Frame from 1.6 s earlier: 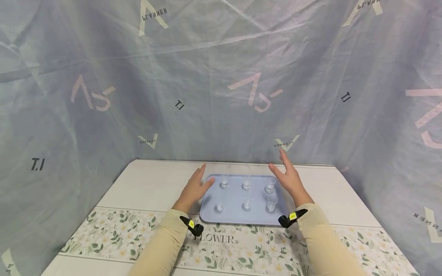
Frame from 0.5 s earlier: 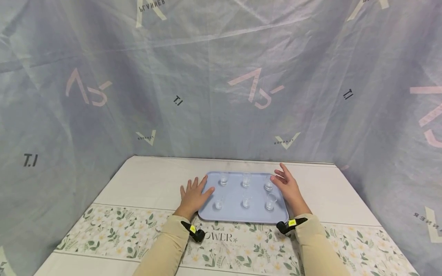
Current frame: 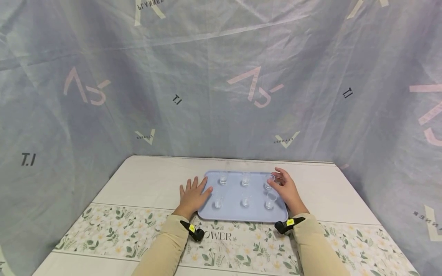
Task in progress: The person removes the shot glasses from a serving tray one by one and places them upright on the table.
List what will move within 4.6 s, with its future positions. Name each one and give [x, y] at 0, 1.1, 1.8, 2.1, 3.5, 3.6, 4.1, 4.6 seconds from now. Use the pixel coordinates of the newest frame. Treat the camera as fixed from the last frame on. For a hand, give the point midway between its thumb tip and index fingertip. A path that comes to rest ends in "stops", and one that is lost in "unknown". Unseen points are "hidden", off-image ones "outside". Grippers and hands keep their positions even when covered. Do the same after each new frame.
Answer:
clear shot glass: [268, 183] [268, 183] [270, 184] [274, 182] [293, 176] [295, 176] [307, 180] [320, 182]
right hand: [272, 175] [270, 181] [272, 180] [275, 178] [295, 173] [298, 173] [309, 177] [322, 179]

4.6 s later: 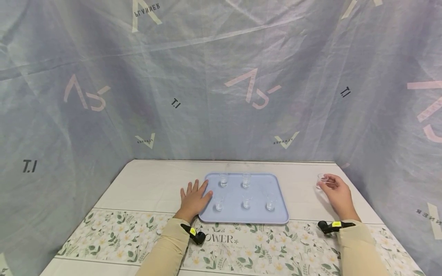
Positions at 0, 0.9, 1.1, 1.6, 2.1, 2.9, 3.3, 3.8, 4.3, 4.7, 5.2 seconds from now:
right hand: [323, 179] [329, 182] [330, 183] [329, 183] [330, 182] [336, 177] [336, 178] [338, 177] [338, 177] [344, 171] [333, 161]

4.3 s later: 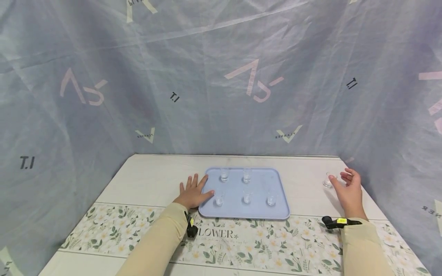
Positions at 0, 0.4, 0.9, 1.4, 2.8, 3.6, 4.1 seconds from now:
right hand: [341, 172] [347, 166] [337, 157] [311, 161] [274, 191] [272, 197] [272, 197]

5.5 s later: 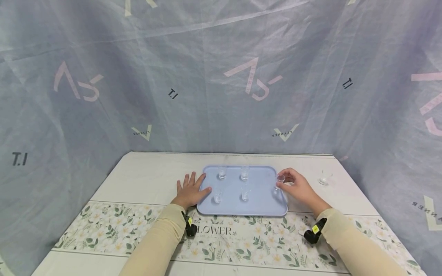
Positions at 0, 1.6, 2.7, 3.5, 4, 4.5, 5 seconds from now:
clear shot glass: [279, 184] [295, 175] stops
right hand: [278, 180] [297, 173] [298, 172] [284, 159] [270, 158] [259, 162] [251, 167]

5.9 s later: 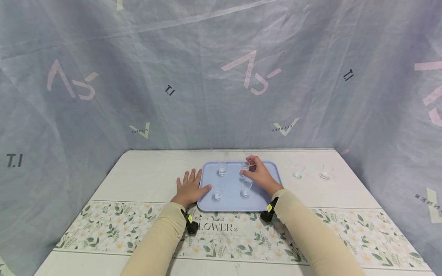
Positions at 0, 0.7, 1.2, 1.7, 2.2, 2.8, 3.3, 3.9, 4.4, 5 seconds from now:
clear shot glass: [244, 169] [245, 170] [247, 169] [255, 171] [268, 172] [288, 173] [305, 173] [320, 178] [326, 180] [330, 182]
right hand: [245, 166] [245, 168] [248, 167] [255, 166] [268, 170] [289, 172] [307, 171] [322, 176] [328, 179] [333, 180]

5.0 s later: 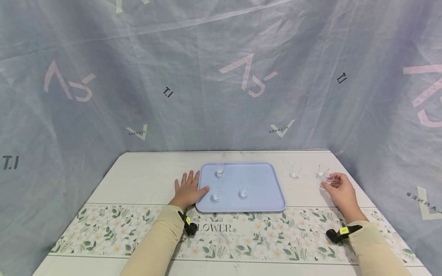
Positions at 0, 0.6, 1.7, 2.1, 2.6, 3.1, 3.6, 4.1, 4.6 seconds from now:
right hand: [328, 180] [329, 180] [319, 166] [304, 164] [288, 165] [273, 166] [261, 172] [252, 177] [249, 181]

